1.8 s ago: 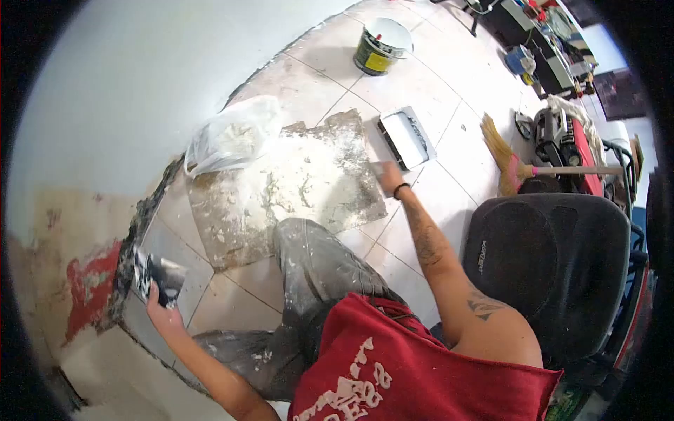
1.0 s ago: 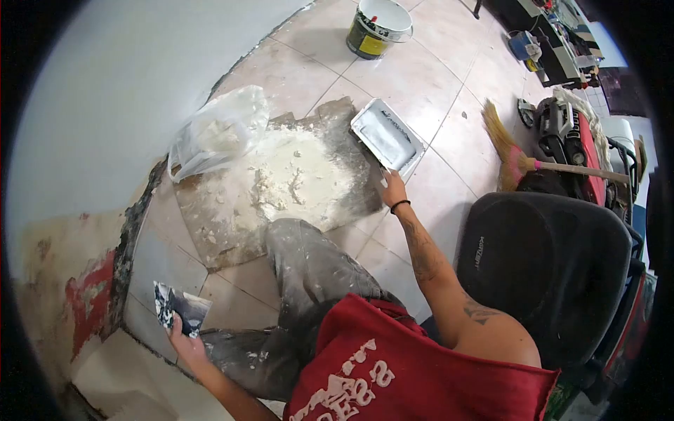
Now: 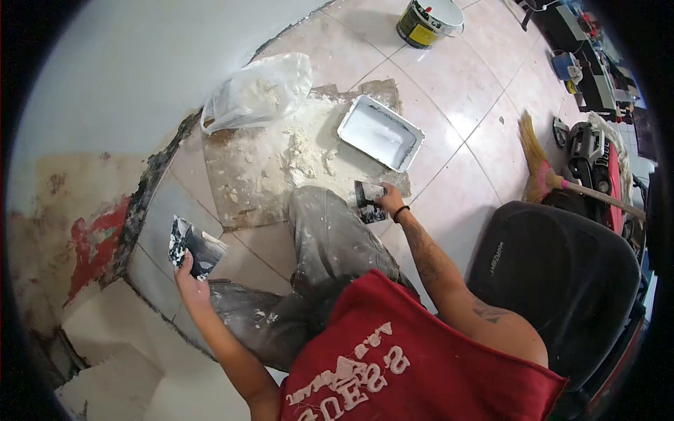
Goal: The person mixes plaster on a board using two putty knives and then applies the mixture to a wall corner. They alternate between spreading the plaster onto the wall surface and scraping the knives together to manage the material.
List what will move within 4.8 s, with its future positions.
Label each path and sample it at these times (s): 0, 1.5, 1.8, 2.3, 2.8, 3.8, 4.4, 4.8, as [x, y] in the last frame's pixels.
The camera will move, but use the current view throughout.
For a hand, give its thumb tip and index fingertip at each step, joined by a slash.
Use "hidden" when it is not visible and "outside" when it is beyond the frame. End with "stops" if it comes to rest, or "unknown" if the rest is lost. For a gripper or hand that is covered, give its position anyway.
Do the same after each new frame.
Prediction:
dark blue plaster-stained putty knife: [370, 201] [372, 200] [372, 200] [372, 200] [372, 200] [372, 200] [370, 199] [362, 156]
black rectangular tray with white-coated interior: [380, 133] [362, 125] [353, 128] [350, 127] [351, 126] [404, 132] stops
right hand: [377, 198]/[378, 186] [402, 134]/[408, 120] [392, 132]/[397, 119] [389, 130]/[395, 116] [392, 129]/[397, 115] [419, 158]/[422, 154] [378, 211]/[391, 206] [370, 160]/[381, 149]

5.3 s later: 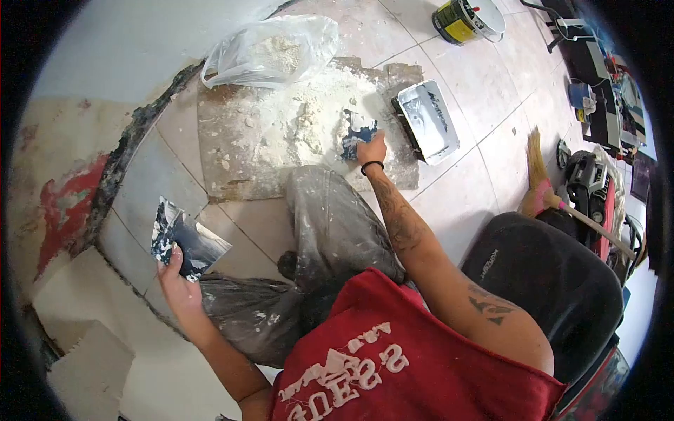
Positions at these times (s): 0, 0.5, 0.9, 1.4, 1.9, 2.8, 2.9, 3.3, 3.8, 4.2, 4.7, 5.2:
wide plaster-stained metal putty knife: [187, 239] [188, 238] [188, 238] [182, 240] [172, 274] [178, 362] [182, 346] [159, 358] [172, 349] stops
dark blue plaster-stained putty knife: [357, 135] [347, 131] [342, 125] [333, 124] [338, 160] [321, 128] [318, 136] [315, 138] [321, 141] [317, 138] [318, 133] [316, 130]
left hand: [178, 250]/[169, 234] [179, 248]/[172, 233] [179, 247]/[172, 232] [176, 250]/[169, 236] [161, 285]/[153, 271] [172, 382]/[161, 361] [182, 374]/[163, 361] [159, 376]/[146, 359] [164, 367]/[154, 353] [165, 367]/[151, 352] [168, 374]/[150, 356] [169, 371]/[151, 354]
right hand: [363, 142]/[374, 133] [353, 137]/[365, 128] [350, 130]/[361, 120] [342, 134]/[344, 127] [351, 163]/[344, 156] [338, 136]/[321, 129] [330, 144]/[317, 139] [324, 143]/[315, 143] [337, 141]/[320, 141] [334, 137]/[319, 139] [334, 132]/[322, 133] [332, 131]/[323, 133]

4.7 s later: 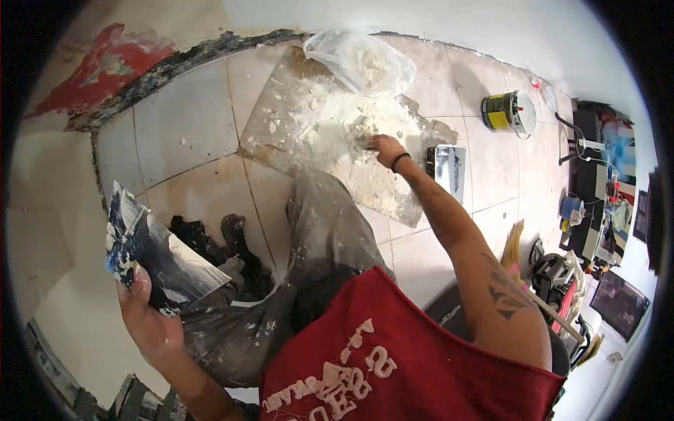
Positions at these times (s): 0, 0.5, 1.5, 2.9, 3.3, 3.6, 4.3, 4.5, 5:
dark blue plaster-stained putty knife: [370, 143] [370, 139] [377, 160] [387, 167] [389, 162] [368, 190] [344, 168] [361, 167] [341, 157]
left hand: [141, 276]/[125, 244] [145, 272]/[127, 243] [134, 262]/[135, 241] [138, 270]/[129, 245] [133, 261]/[139, 240] [137, 265]/[132, 242] stops
right hand: [379, 149]/[369, 146] [379, 147]/[370, 146] [368, 166]/[364, 158] [389, 176]/[387, 166] [396, 174]/[393, 161] [360, 202]/[357, 196] [351, 166]/[350, 159] [368, 161]/[369, 153] [345, 158]/[347, 146]

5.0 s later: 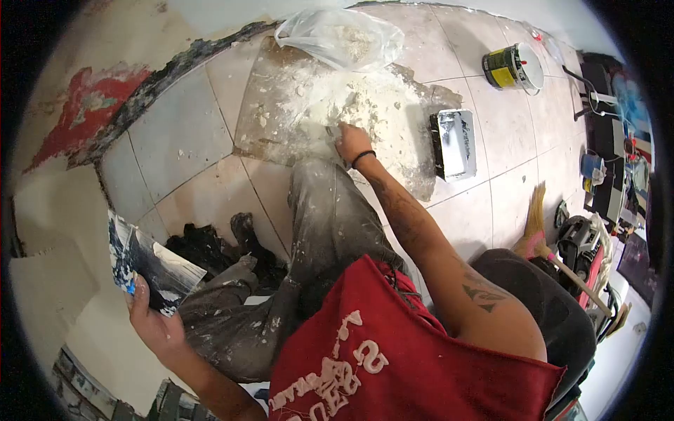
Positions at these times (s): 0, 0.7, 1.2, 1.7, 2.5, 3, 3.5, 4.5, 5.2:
dark blue plaster-stained putty knife: [336, 139] [343, 140] [404, 146] [378, 147] [381, 135] [367, 139] [365, 129] [360, 108] [366, 105]
right hand: [340, 139]/[341, 127] [346, 135]/[349, 123] [408, 142]/[417, 133] [390, 136]/[399, 134] [390, 140]/[380, 132] [378, 137]/[370, 133] [376, 132]/[367, 129] [371, 114]/[362, 113] [372, 111]/[366, 111]

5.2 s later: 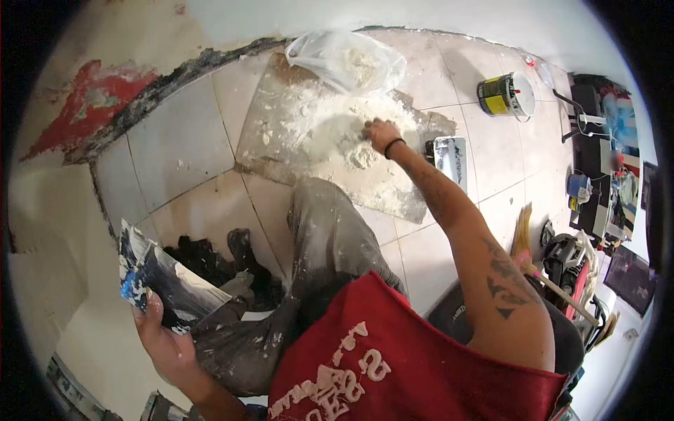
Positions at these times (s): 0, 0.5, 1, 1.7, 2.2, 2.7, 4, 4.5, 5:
wide plaster-stained metal putty knife: [168, 282] [164, 283] [166, 280] [166, 287] [170, 281] [342, 175] [363, 151] [346, 129] [228, 206]
dark blue plaster-stained putty knife: [368, 131] [391, 159] [377, 148] [384, 196] [373, 178] [389, 159] [387, 156] [361, 175] [354, 163]
left hand: [156, 299]/[139, 273] [154, 302]/[140, 279] [148, 300]/[141, 277] [155, 304]/[144, 282] [151, 300]/[144, 278] [341, 177]/[334, 172] [359, 148]/[350, 137] [346, 133]/[340, 121] [222, 219]/[211, 214]
right hand: [373, 137]/[367, 136] [381, 165]/[380, 155] [390, 159]/[380, 147] [396, 187]/[409, 185] [388, 169]/[393, 164] [396, 157]/[403, 153] [395, 167]/[392, 160] [373, 186]/[372, 176] [362, 160]/[365, 152]

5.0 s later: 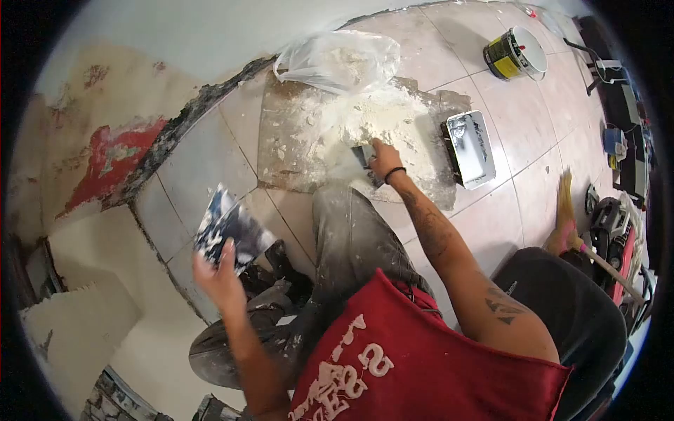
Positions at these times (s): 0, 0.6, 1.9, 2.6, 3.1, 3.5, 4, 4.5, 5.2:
wide plaster-stained metal putty knife: [232, 232] [202, 262] [216, 262] [211, 263] stops
dark blue plaster-stained putty knife: [366, 161] [346, 147] [417, 176] [373, 142] [373, 146] [370, 145] [372, 147] [367, 141] [369, 125]
left hand: [228, 243]/[219, 240] [198, 271]/[187, 262] [210, 275]/[201, 266] [207, 274]/[196, 263] [207, 276]/[198, 265] [208, 277]/[198, 268] stops
right hand: [373, 157]/[375, 148] [348, 140]/[353, 133] [428, 179]/[434, 181] [385, 148]/[385, 138] [389, 152]/[384, 150] [380, 150]/[376, 146] [385, 144]/[378, 139] [386, 143]/[378, 140] [387, 133]/[379, 125]

